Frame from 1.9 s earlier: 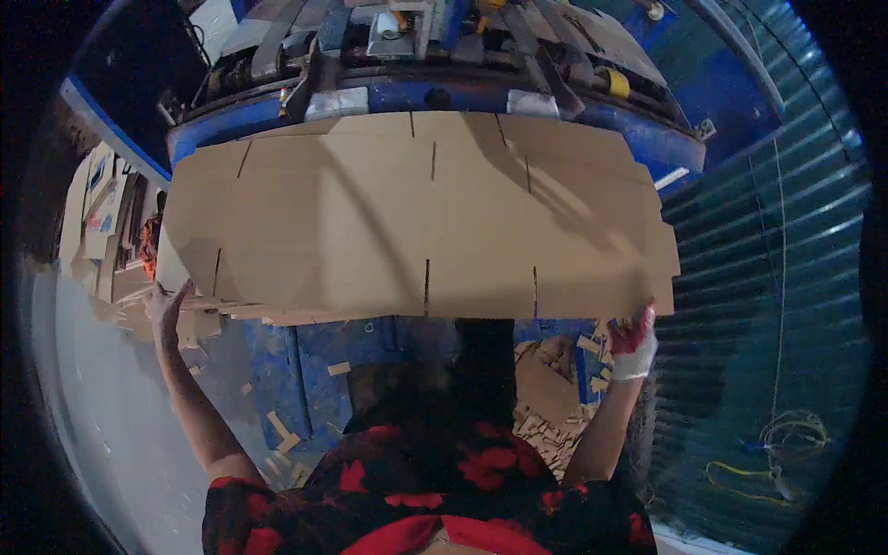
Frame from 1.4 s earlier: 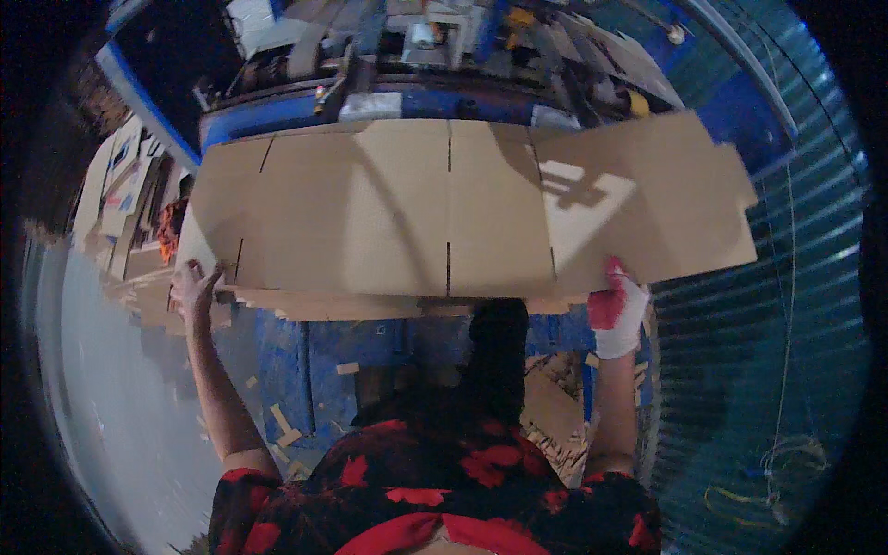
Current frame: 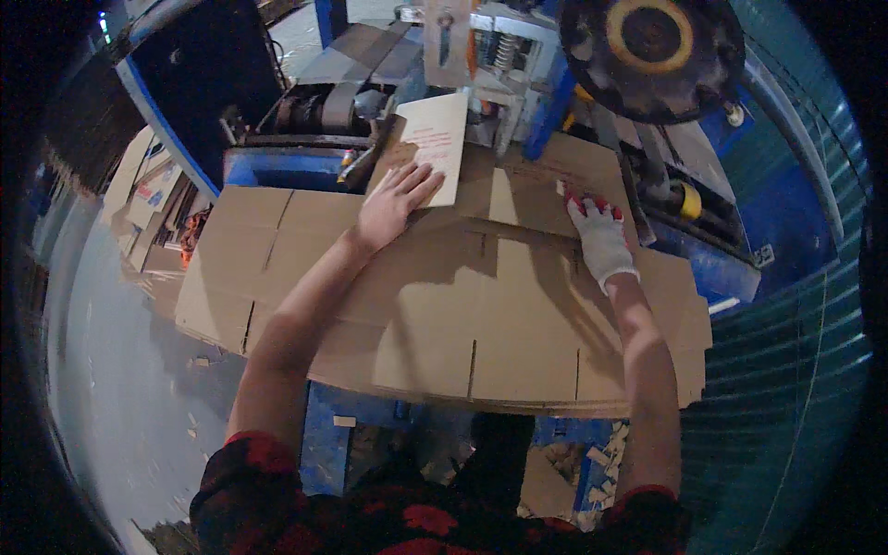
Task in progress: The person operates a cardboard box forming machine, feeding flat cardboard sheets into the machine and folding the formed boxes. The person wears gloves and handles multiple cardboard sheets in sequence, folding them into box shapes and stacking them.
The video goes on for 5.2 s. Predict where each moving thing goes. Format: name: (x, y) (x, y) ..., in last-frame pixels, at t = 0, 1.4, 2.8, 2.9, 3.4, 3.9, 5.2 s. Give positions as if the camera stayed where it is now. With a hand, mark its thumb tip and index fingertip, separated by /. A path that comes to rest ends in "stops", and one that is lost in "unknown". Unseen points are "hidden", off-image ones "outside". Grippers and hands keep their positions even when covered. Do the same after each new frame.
brown cardboard box blank: (444, 305) (459, 361) (461, 99) (461, 99) hidden hidden hidden
brown cardboard box blank: hidden (452, 338) (452, 338) (452, 338) (461, 383) (465, 345) (487, 162)
left hand: (413, 199)/(435, 168) (215, 322)/(204, 296) (385, 203)/(401, 179) (309, 243)/(309, 221) (222, 340)/(202, 319) (307, 368)/(309, 343) (406, 171)/(416, 140)
right hand: (591, 229)/(574, 198) (649, 432)/(691, 429) (613, 230)/(612, 200) (637, 285)/(643, 255) (667, 464)/(681, 455) (563, 418)/(560, 401) (583, 205)/(565, 181)

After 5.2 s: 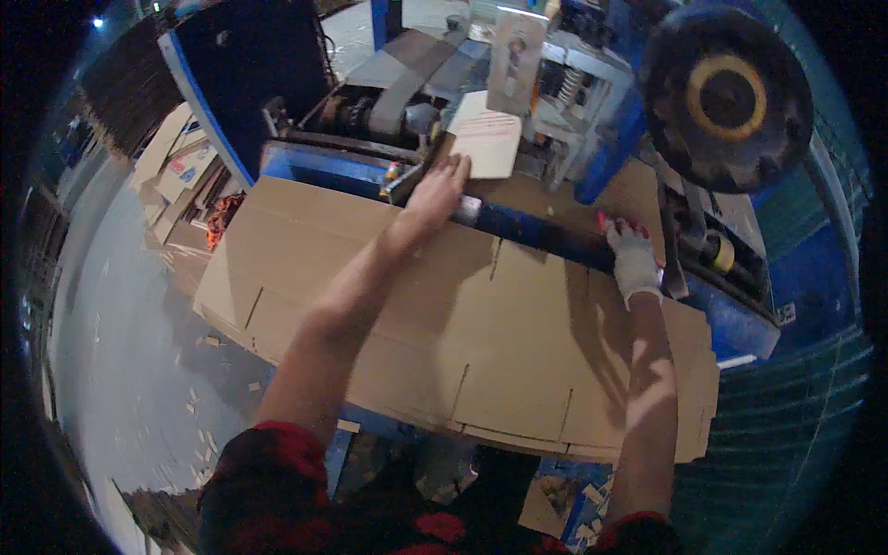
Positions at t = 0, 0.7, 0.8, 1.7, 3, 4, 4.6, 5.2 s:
brown cardboard box blank: (465, 319) (514, 341) (515, 339) (493, 309) (473, 391) (538, 209) hidden hidden
brown cardboard box blank: hidden hidden hidden hidden hidden (461, 331) (429, 348) (482, 387)
left hand: (450, 191)/(464, 160) (237, 281)/(212, 258) (238, 279)/(211, 256) (229, 273)/(208, 244) (213, 338)/(217, 316) (451, 194)/(463, 170) (247, 302)/(225, 287) (213, 288)/(190, 259)
right hand: (622, 249)/(608, 223) (685, 438)/(696, 432) (688, 434)/(700, 429) (675, 484)/(686, 478) (671, 501)/(677, 477) (623, 263)/(619, 235) (621, 450)/(645, 421) (634, 500)/(668, 499)

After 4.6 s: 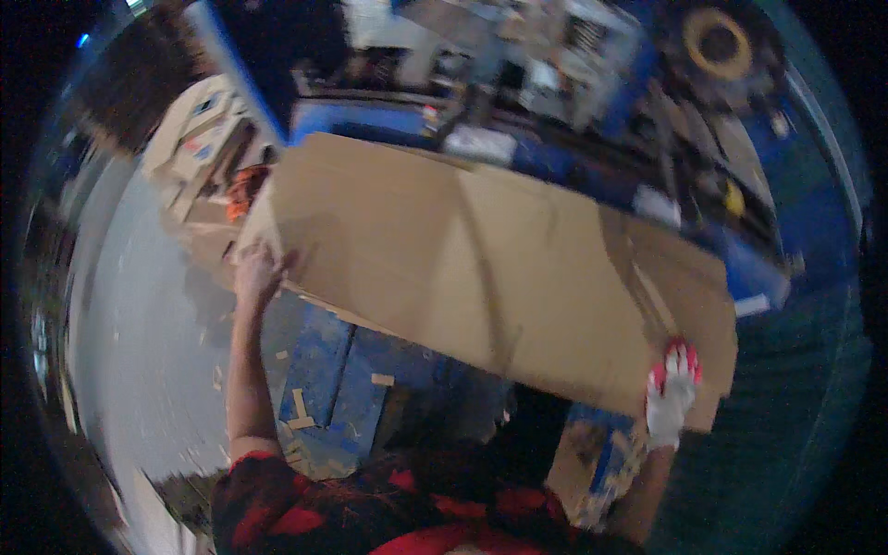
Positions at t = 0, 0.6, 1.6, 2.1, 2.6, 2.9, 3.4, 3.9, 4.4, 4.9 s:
brown cardboard box blank: (472, 277) (530, 303) (529, 315) (531, 288) (572, 161) (514, 59) hidden hidden hidden hidden
brown cardboard box blank: hidden hidden hidden (510, 276) (510, 276) (510, 276) (510, 296) (534, 299) (534, 281) (553, 204)
left hand: (287, 252)/(261, 242) (253, 239)/(226, 215) (286, 293)/(291, 273) (387, 301)/(410, 251) (461, 158)/(479, 126) (482, 156)/(493, 141) (285, 261)/(260, 243) (289, 258)/(271, 246) (374, 305)/(389, 268) (437, 213)/(464, 180)
right hand: (654, 374)/(675, 345) (670, 425)/(700, 426) (709, 405)/(731, 405) (623, 352)/(614, 327) (644, 219)/(631, 193) (659, 203)/(656, 173) (657, 404)/(686, 382) (691, 440)/(724, 436) (633, 394)/(636, 365) (632, 307)/(629, 275)

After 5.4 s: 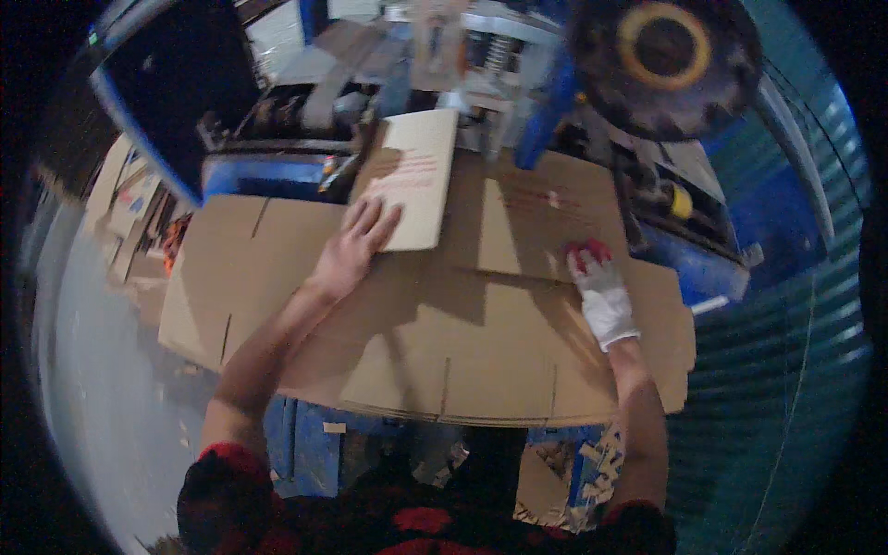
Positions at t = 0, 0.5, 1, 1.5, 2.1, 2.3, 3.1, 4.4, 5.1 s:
brown cardboard box blank: (479, 208) (406, 81) hidden hidden hidden hidden hidden hidden hidden
brown cardboard box blank: (430, 326) (430, 326) (419, 339) (452, 365) (475, 256) (486, 211) hidden hidden hidden
brown cardboard box blank: hidden hidden hidden hidden (442, 386) (442, 386) (339, 362) (489, 286) (454, 248)
left hand: (374, 245)/(397, 206) (336, 234)/(340, 209) (198, 322)/(176, 318) (197, 329)/(189, 307) (350, 286)/(369, 245) (364, 230)/(384, 192) (216, 324)/(181, 310) (386, 328)/(406, 292) (377, 292)/(384, 247)
right hand: (582, 284)/(574, 252) (609, 260)/(618, 228) (635, 432)/(663, 419) (632, 450)/(659, 436) (571, 325)/(544, 296) (574, 275)/(545, 245) (615, 411)/(636, 383) (574, 319)/(570, 306) (562, 328)/(551, 309)

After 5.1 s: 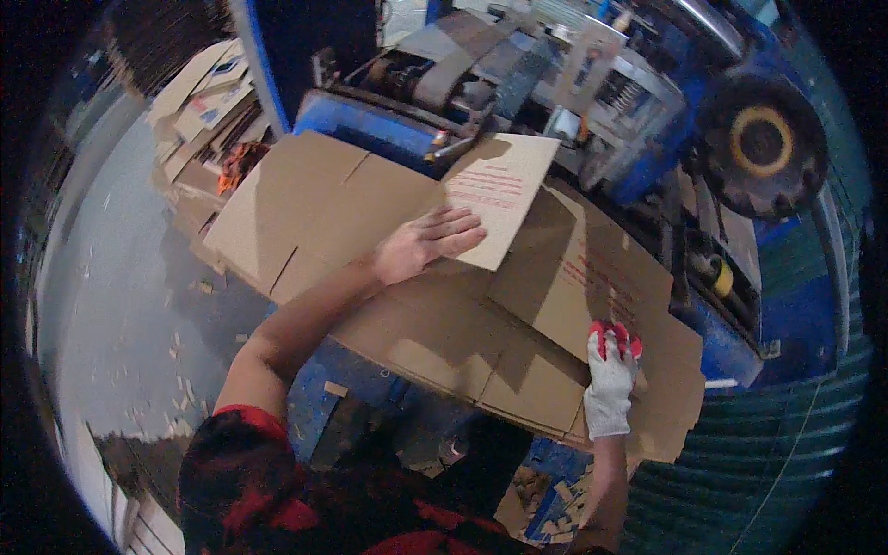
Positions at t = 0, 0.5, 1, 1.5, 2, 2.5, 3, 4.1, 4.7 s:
brown cardboard box blank: (548, 247) (583, 230) (538, 82) hidden hidden hidden hidden hidden hidden
brown cardboard box blank: (437, 319) (437, 319) (437, 319) (495, 358) (512, 367) (562, 278) (587, 157) hidden hidden
brown cardboard box blank: hidden hidden hidden hidden (473, 323) (473, 323) (473, 323) (497, 305) (510, 325)
left hand: (454, 267)/(477, 228) (457, 226)/(497, 207) (351, 199)/(353, 177) (245, 239)/(216, 224) (288, 304)/(295, 260) (432, 267)/(467, 237) (472, 183)/(496, 165) (239, 213)/(221, 214) (277, 253)/(279, 237)
right hand: (596, 356)/(594, 335) (622, 320)/(614, 288) (653, 354)/(672, 329) (637, 485)/(646, 486) (574, 479)/(605, 461) (619, 358)/(610, 326) (654, 273)/(659, 250) (693, 442)/(699, 441) (639, 440)/(661, 429)

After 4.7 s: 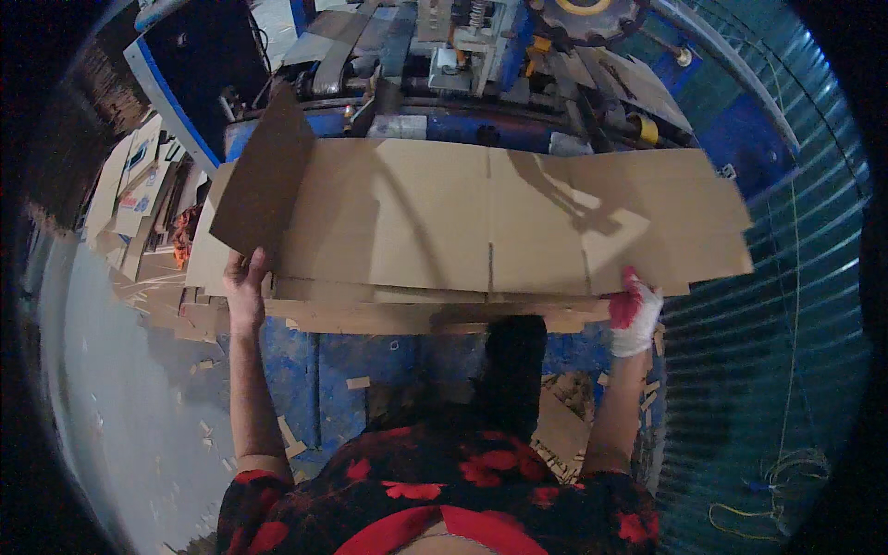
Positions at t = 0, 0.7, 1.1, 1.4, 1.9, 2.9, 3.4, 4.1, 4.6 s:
brown cardboard box blank: (465, 219) (485, 160) (470, 99) (407, 32) hidden hidden hidden hidden hidden
brown cardboard box blank: hidden (439, 246) (439, 246) (439, 246) (449, 260) (478, 138) hidden hidden hidden
brown cardboard box blank: hidden hidden hidden hidden hidden (448, 225) (434, 222) (458, 246) (442, 253)
left hand: (255, 255)/(252, 244) (383, 197)/(401, 160) (405, 118)/(415, 89) (292, 206)/(283, 188) (232, 284)/(207, 287) (393, 145)/(412, 112) (249, 217)/(229, 207) (214, 271)/(196, 254) (287, 292)/(283, 252)
right hand: (633, 277)/(647, 261) (577, 220)/(559, 195) (562, 143)/(560, 120) (608, 211)/(613, 186) (664, 332)/(680, 332) (566, 167)/(542, 141) (615, 225)/(620, 199) (672, 316)/(691, 306) (562, 314)/(542, 280)

